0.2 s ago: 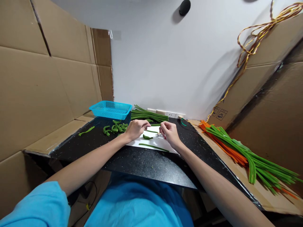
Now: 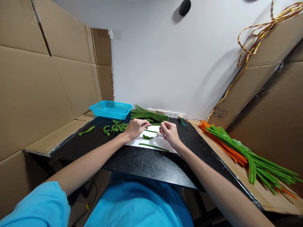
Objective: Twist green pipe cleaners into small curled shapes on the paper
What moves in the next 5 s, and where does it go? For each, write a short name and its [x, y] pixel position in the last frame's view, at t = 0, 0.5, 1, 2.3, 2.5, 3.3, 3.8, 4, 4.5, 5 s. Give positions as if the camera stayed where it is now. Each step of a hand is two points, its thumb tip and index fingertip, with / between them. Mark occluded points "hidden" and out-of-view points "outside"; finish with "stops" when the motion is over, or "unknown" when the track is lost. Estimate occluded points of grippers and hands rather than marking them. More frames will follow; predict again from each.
right hand: [160, 123]/[161, 130] [162, 122]/[163, 129] [160, 122]/[162, 130] [159, 122]/[160, 126] [159, 122]/[160, 126] [151, 131]/[153, 137] [151, 131]/[155, 138] stops

